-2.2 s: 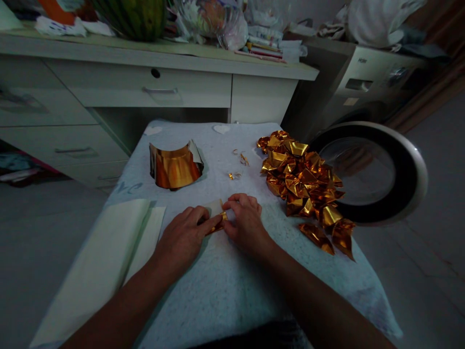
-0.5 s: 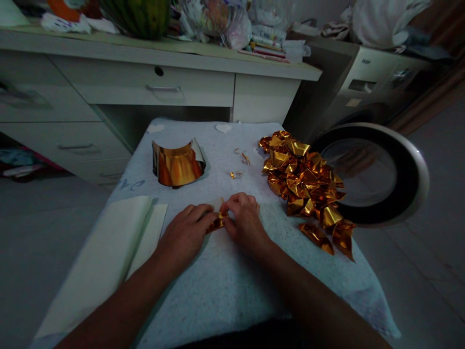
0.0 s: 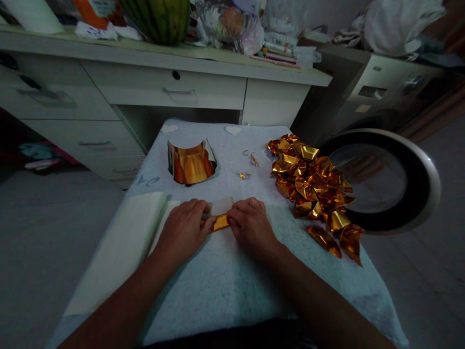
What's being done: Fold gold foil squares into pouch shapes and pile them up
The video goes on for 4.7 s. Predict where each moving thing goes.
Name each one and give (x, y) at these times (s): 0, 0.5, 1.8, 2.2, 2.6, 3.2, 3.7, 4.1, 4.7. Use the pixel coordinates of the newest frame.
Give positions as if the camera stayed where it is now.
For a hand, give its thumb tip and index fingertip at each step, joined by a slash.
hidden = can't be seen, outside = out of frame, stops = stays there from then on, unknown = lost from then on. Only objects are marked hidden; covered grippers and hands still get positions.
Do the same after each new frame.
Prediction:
gold foil square with white backing: (221, 216) (218, 217) (210, 216) (213, 217) (214, 216) (218, 215) (218, 215) stops
left hand: (212, 218)/(209, 218) (207, 221)/(203, 228) (200, 248)/(215, 232) (205, 249)/(215, 232) (200, 252)/(211, 233) (199, 247)/(209, 237) (205, 241)/(212, 235) (213, 231)/(220, 226) (206, 224)/(217, 217)
right hand: (231, 219)/(227, 221) (226, 223)/(227, 220) (217, 221)/(217, 219) (224, 219)/(220, 216) (210, 224)/(221, 216) (227, 218)/(232, 201) (243, 215)/(243, 197) (234, 228)/(227, 216) (235, 221)/(229, 217)

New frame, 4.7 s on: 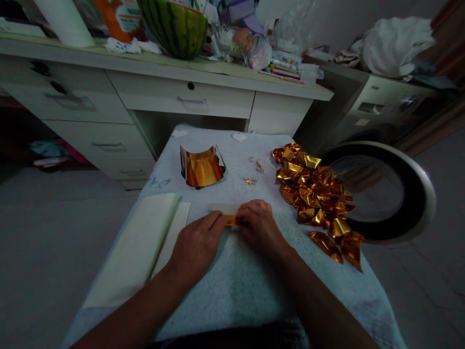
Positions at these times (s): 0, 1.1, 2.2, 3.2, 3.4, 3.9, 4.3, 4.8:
left hand: (215, 226)/(225, 220) (232, 236)/(235, 234) (229, 228)/(229, 231) (227, 229)/(236, 228) (229, 229)/(236, 227) (224, 230)/(236, 226) (221, 230)/(236, 226) (222, 221)/(224, 204)
right hand: (242, 224)/(236, 220) (240, 237)/(234, 235) (242, 228)/(242, 230) (243, 228)/(243, 224) (238, 226)/(242, 224) (242, 228)/(240, 215) (250, 229)/(240, 210) (239, 228)/(243, 213)

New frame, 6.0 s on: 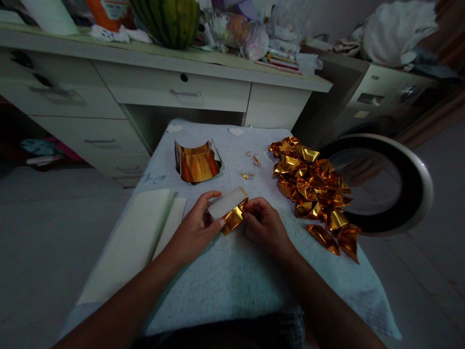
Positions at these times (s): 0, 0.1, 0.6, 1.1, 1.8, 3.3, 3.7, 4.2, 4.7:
gold foil square with white backing: (230, 209) (231, 209) (232, 212) (231, 216) (227, 217) stops
left hand: (225, 219)/(221, 195) (225, 224)/(222, 194) (219, 227)/(227, 226) (221, 235)/(228, 235) (217, 234)/(218, 239) (218, 230)/(218, 235) (217, 230)/(219, 231) (218, 230)/(229, 225) (219, 230)/(229, 225)
right hand: (243, 214)/(246, 211) (244, 212)/(245, 209) (243, 215)/(240, 211) (238, 228)/(231, 226) (233, 232)/(230, 232) (233, 227)/(231, 224) (234, 227)/(229, 220) (235, 225)/(230, 215) (228, 227)/(227, 211)

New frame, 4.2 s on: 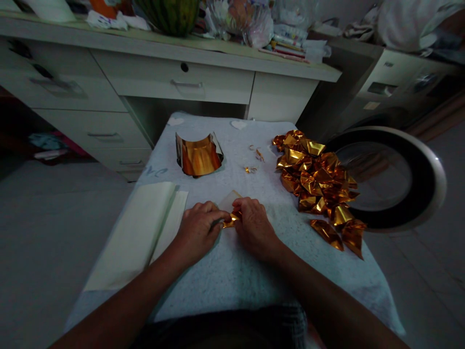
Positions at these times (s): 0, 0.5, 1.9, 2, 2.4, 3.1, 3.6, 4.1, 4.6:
gold foil square with white backing: (231, 212) (231, 213) (234, 209) (234, 208) (232, 209) (232, 207) (230, 199) (228, 200) (227, 198)
left hand: (220, 223)/(231, 219) (221, 223)/(231, 219) (229, 221)/(230, 220) (228, 220)/(229, 213) (226, 219)/(226, 195) (226, 221)/(223, 189) (218, 203)/(209, 179) (212, 196)/(202, 189) (222, 203)/(218, 190)
right hand: (237, 219)/(232, 208) (230, 220)/(229, 204) (245, 205)/(243, 195) (243, 205)/(242, 197) (240, 204)/(241, 196) (240, 205)/(237, 196) (240, 204)/(243, 199) (238, 203)/(245, 197) (234, 202)/(242, 195)

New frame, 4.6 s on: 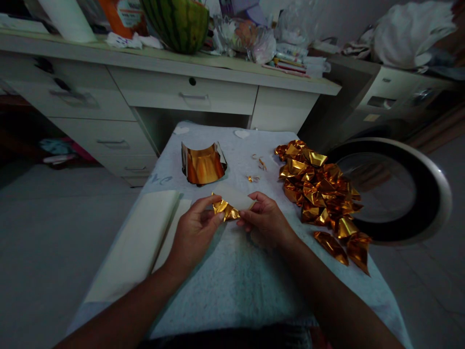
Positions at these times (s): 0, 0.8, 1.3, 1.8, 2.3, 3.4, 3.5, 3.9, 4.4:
gold foil square with white backing: (230, 207) (226, 212) (228, 219) stops
left hand: (225, 212)/(222, 199) (220, 217)/(224, 198) (223, 220)/(235, 209) (222, 223)/(228, 222) (222, 229)/(224, 232) (226, 231)/(224, 232) stops
right hand: (238, 212)/(245, 205) (248, 226)/(235, 218) (236, 233)/(231, 236) (235, 228)/(232, 228) (232, 228)/(234, 226) (231, 226)/(234, 227) (231, 226)/(234, 227) (231, 226)/(234, 226) (229, 226)/(235, 220)

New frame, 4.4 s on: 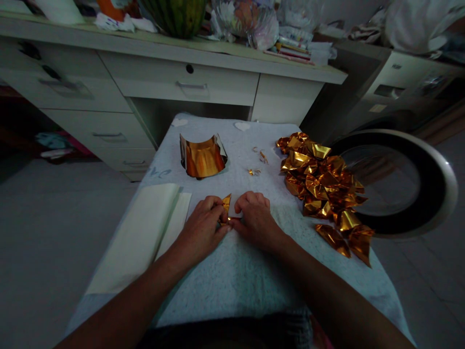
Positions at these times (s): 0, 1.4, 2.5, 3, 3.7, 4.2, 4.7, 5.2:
left hand: (227, 225)/(226, 225) (225, 228)/(231, 207) (220, 212)/(227, 213) (223, 217)/(230, 218) (226, 224)/(231, 222) (222, 222)/(228, 225) (232, 232)/(231, 227) (226, 230)/(224, 226)
right hand: (230, 220)/(236, 213) (243, 208)/(237, 205) (245, 215)/(242, 219) (245, 237)/(241, 218) (256, 228)/(242, 220) (253, 229)/(242, 223) (252, 228)/(243, 217) (249, 230)/(240, 221)

